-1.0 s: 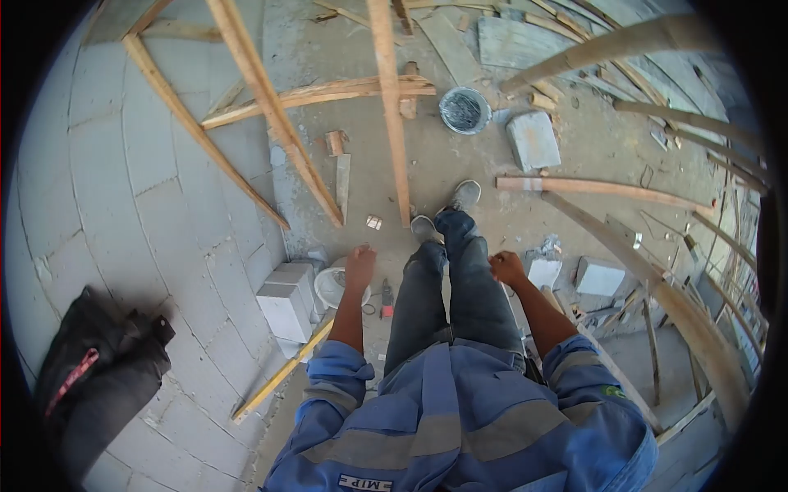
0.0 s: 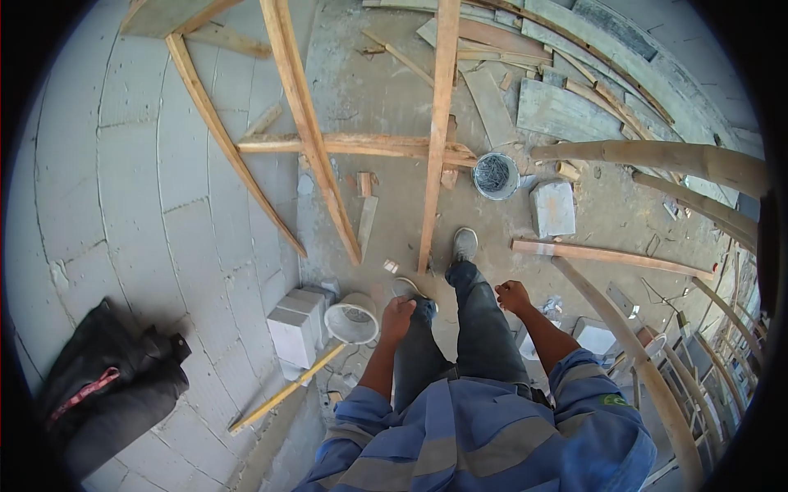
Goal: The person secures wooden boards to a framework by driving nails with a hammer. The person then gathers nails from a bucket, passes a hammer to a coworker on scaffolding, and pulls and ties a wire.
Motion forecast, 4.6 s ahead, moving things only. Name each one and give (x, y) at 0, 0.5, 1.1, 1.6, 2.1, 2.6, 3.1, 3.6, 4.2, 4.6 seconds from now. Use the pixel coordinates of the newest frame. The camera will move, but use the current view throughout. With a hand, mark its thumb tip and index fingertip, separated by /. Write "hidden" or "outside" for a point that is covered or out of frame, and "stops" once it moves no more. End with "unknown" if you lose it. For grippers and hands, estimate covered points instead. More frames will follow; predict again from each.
left hand: (413, 303)/(408, 299) (388, 269)/(385, 262) (333, 242)/(330, 234) (410, 297)/(405, 281) (443, 364)/(445, 345) (437, 352)/(439, 330) (428, 311)/(426, 285) (415, 239)/(408, 219) (502, 237)/(488, 218) (514, 238)/(499, 211)
right hand: (495, 287)/(498, 292) (471, 290)/(468, 297) (417, 310)/(412, 313) (427, 354)/(421, 354) (417, 393)/(417, 390) (445, 360)/(449, 355) (481, 366)/(481, 365) (555, 346)/(547, 342) (668, 346)/(678, 342) (669, 337)/(672, 331)

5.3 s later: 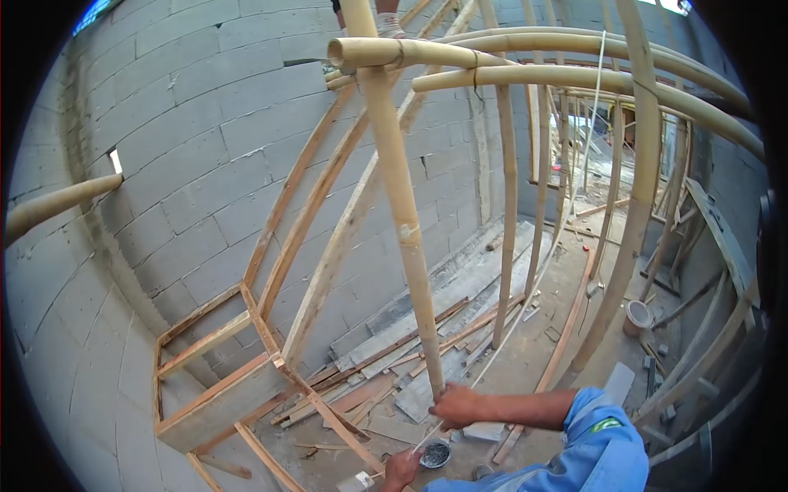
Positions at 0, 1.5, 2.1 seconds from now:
white electrical wire: (532, 293) (534, 267) (468, 378)
left hand: (419, 450)/(417, 455) (408, 436)/(418, 447) (421, 444)/(437, 450)
right hand: (445, 429)/(442, 414) (440, 441)/(439, 433) (435, 443)/(438, 441)

